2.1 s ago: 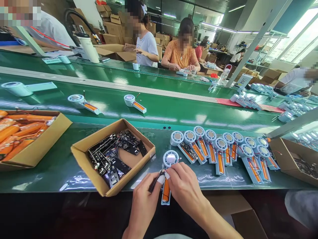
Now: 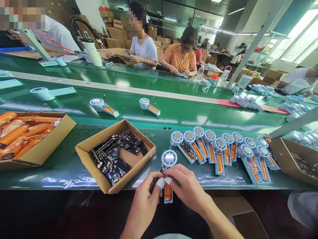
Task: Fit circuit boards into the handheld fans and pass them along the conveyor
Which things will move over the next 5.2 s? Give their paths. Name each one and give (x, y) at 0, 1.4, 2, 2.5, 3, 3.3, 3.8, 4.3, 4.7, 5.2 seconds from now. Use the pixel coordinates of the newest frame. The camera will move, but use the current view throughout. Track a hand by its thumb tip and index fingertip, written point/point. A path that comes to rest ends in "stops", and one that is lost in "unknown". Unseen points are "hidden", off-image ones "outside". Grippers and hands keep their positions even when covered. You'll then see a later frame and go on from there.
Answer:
left hand: (163, 178)/(165, 179) (160, 184)/(165, 176) (160, 180)/(166, 175) (157, 179)/(160, 166) (151, 183)/(164, 172) (152, 183)/(163, 170) (156, 182)/(159, 174) (158, 185)/(163, 175) (156, 183)/(162, 174) (156, 184)/(163, 173)
right hand: (169, 177)/(161, 176) (172, 173)/(170, 181) (170, 172)/(162, 171) (180, 174)/(173, 166) (172, 175)/(165, 176) (165, 171)/(162, 167) (167, 173)/(158, 175) (170, 174)/(163, 179) (169, 173)/(165, 180) (167, 172)/(161, 175)

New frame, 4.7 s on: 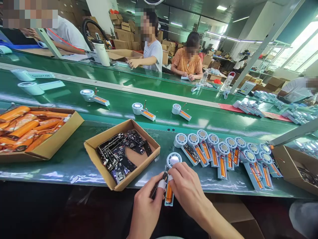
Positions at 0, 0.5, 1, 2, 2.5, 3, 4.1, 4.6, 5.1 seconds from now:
light blue handheld fan: (171, 177) (171, 177) (171, 177) (168, 175) (165, 171) (165, 177) (169, 180) (166, 178) (166, 171)
black circuit board: (159, 184) (162, 181) (158, 179) (181, 190) (186, 175) (168, 191) (179, 196) (176, 187) (167, 180)
left hand: (160, 183)/(165, 175) (160, 184)/(167, 174) (161, 179)/(169, 174) (170, 175)/(169, 167) (168, 175)/(164, 165) (165, 177)/(165, 169) (170, 183)/(169, 170) (166, 176)/(168, 172) (167, 174)/(164, 164)
right hand: (173, 175)/(169, 181) (171, 173)/(165, 176) (170, 172)/(164, 172) (180, 173)/(180, 173) (182, 179)/(180, 167) (171, 200)/(174, 209) (176, 179)/(180, 213) (176, 194)/(177, 177) (174, 191)/(171, 168)

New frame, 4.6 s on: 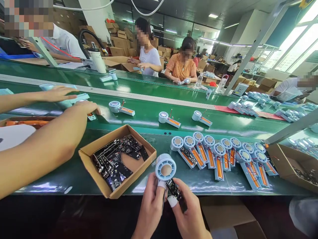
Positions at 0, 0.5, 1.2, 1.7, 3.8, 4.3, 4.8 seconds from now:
light blue handheld fan: (163, 182) (164, 175) (167, 167) (168, 163) (201, 117) (209, 118) (209, 118)
black circuit board: (175, 191) (166, 185) (166, 175) (171, 169) hidden (212, 120) (212, 120)
light blue handheld fan with circuit board: (183, 151) (183, 151) (183, 151) (183, 153) (206, 112) (216, 115) (216, 115)
light blue handheld fan: (169, 119) (169, 119) (169, 119) (169, 119) (169, 119) (157, 112) (149, 108)
light blue handheld fan: (121, 109) (121, 109) (121, 109) (121, 109) (121, 109) (121, 109) (132, 94)
left hand: (163, 180)/(165, 176) (164, 178)/(162, 168) (168, 171)/(169, 171) (166, 164)/(164, 162) unknown
right hand: (173, 198)/(173, 181) (172, 195)/(168, 171) (166, 188)/(169, 165) (186, 160)/(181, 157) (200, 120)/(201, 116) unknown

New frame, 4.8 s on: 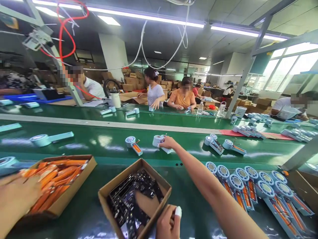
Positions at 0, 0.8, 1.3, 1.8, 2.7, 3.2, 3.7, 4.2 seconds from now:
light blue handheld fan: (163, 143) (210, 199) stops
light blue handheld fan: (160, 142) (202, 212) (199, 209) (192, 222) (193, 224) (193, 222) stops
black circuit board: hidden (151, 183) (171, 229) (174, 230) (177, 228) (173, 227) (175, 235) (181, 229)
left hand: (180, 209)/(183, 216) (153, 179)/(154, 178) (173, 221)/(176, 223) (184, 227)/(182, 221) (181, 228)/(185, 226) (180, 223)/outside (177, 236)/(181, 236) outside/(181, 228)
right hand: (159, 147)/(162, 145) (208, 217)/(203, 202) (190, 213)/(188, 219) (189, 224)/(182, 225) (190, 228)/(179, 215) (190, 229)/(179, 229) (190, 222)/(183, 226) (188, 224)/(186, 235)

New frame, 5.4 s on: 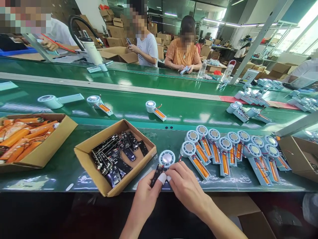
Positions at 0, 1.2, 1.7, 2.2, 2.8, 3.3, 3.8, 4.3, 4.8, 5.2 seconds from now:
black circuit board: (157, 175) (159, 181) (160, 180) (160, 180) (153, 179) (153, 179) (158, 178) (157, 180) (159, 176) (155, 181)
left hand: (165, 175)/(164, 180) (159, 184)/(163, 179) (157, 184)/(164, 180) (159, 183)/(166, 185) (153, 180)/(158, 171) (155, 177)/(159, 169) (155, 180)/(161, 177) (156, 175)/(159, 189) (158, 180)/(163, 184) (157, 180)/(158, 171)
right hand: (170, 175)/(164, 176) (171, 176)/(166, 182) (168, 174)/(162, 178) (168, 175)/(160, 177) (177, 167)/(172, 167) (174, 167)/(168, 168) (163, 177)/(155, 177) (164, 177)/(156, 179) (166, 178)/(158, 179) (169, 170)/(164, 175)

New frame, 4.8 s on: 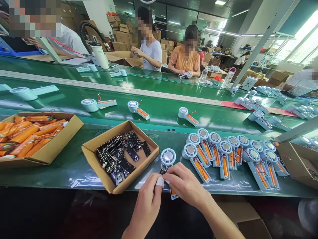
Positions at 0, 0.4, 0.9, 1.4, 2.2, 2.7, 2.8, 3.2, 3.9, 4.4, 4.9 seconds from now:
black circuit board: (161, 177) (157, 182) (154, 183) (156, 182) (155, 180) (157, 182) (162, 177) (160, 177) (181, 188) (188, 187) (184, 178)
left hand: (160, 180)/(164, 184) (160, 180)/(160, 172) (160, 179)/(164, 173) (158, 182)/(162, 168) (155, 180)/(158, 165) (159, 182)/(163, 174) (160, 184)/(165, 174) (159, 182)/(166, 175) (166, 178)/(168, 173) (176, 177)/(175, 168) unknown
right hand: (168, 178)/(160, 179) (171, 171)/(166, 175) (170, 171)/(163, 171) (179, 171)/(173, 170) (166, 172)/(165, 172) (173, 173)/(167, 176) (172, 173)/(167, 177) (169, 173)/(163, 173) (172, 176)/(171, 171) (180, 185)/(180, 172) (185, 178)/(182, 180)

